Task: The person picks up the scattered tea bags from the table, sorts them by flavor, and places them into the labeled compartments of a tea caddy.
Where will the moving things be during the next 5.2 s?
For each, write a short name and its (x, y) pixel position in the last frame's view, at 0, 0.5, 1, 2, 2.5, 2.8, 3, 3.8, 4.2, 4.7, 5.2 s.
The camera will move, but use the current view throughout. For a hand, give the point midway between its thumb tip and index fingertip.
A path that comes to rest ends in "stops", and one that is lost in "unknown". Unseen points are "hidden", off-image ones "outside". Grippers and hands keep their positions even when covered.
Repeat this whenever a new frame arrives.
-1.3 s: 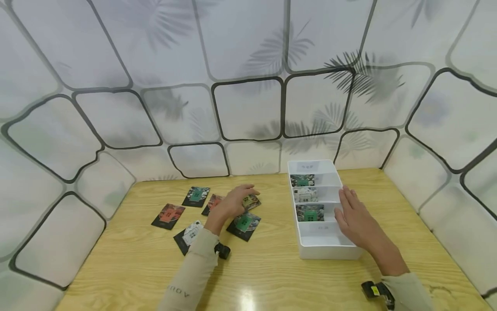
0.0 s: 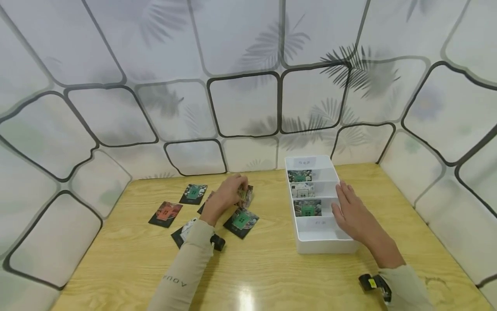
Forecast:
yellow-label tea bag: (247, 197) (243, 187) (257, 172) (282, 153) (293, 145) (294, 146) (298, 151) (299, 157) (298, 164) stops
left hand: (241, 193) (241, 183) (254, 168) (277, 150) (288, 142) (290, 145) (293, 148) (294, 154) (294, 155) (288, 154) (283, 163)

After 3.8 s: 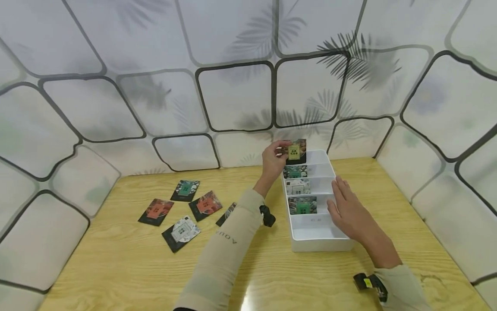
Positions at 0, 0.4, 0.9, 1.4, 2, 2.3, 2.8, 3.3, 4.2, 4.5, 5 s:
green-label tea bag: (233, 222) (233, 222) (233, 222) (233, 222) (233, 222) (233, 222) (233, 222) (233, 219) (231, 211) (230, 201) (232, 199)
left hand: (289, 149) (290, 151) (283, 150) (278, 160) (252, 177) (242, 187) (239, 207) (240, 218) (237, 207) (234, 195) (234, 191)

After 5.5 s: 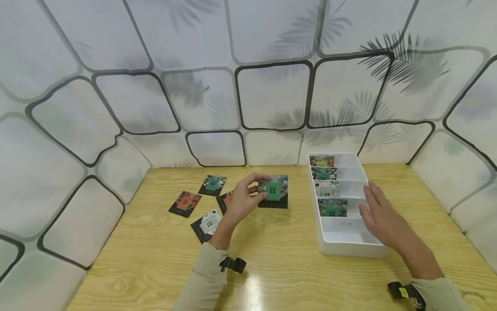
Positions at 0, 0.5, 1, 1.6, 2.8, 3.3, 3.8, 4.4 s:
green-label tea bag: (273, 191) (284, 188) (302, 187) (326, 185) (334, 200) (334, 209) stops
left hand: (270, 186) (279, 183) (298, 180) (321, 180) (329, 197) (328, 197) (313, 194) (281, 181)

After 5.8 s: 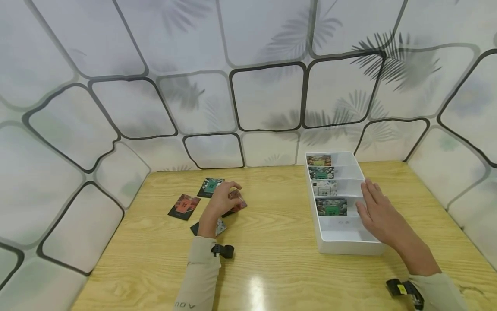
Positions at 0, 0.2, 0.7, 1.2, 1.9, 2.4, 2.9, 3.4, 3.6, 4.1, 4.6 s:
red-label tea bag: (235, 205) (236, 203) (235, 205) (238, 206) (244, 200) (253, 195) (258, 190) (265, 188) (271, 188) (284, 189) (299, 190)
left hand: (241, 194) (238, 198) (235, 202) (237, 201) (246, 192) (252, 189) (256, 185) (263, 182) (268, 182) (281, 183) (293, 184)

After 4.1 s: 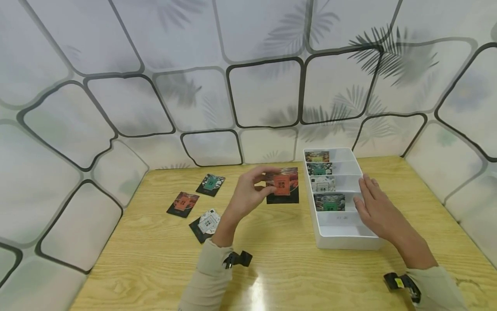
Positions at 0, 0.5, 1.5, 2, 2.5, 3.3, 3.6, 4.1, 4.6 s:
red-label tea bag: (282, 186) (297, 187) (331, 196) (340, 210) (336, 215) (334, 224) stops
left hand: (278, 179) (291, 181) (327, 191) (337, 205) (333, 210) (324, 206) (310, 208) (278, 207) (245, 209)

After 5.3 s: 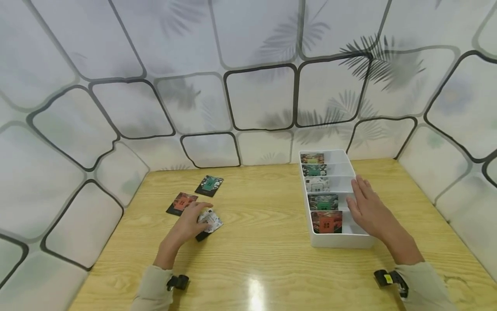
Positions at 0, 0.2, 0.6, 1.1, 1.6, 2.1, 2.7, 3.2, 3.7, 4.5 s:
white-label tea bag: (208, 223) (208, 223) (209, 223) (209, 222) (217, 215) (227, 206) (241, 195) (252, 187) (263, 182) (285, 173)
left hand: (211, 215) (210, 219) (211, 220) (213, 219) (219, 210) (226, 201) (239, 191) (251, 185) (261, 179) (285, 170)

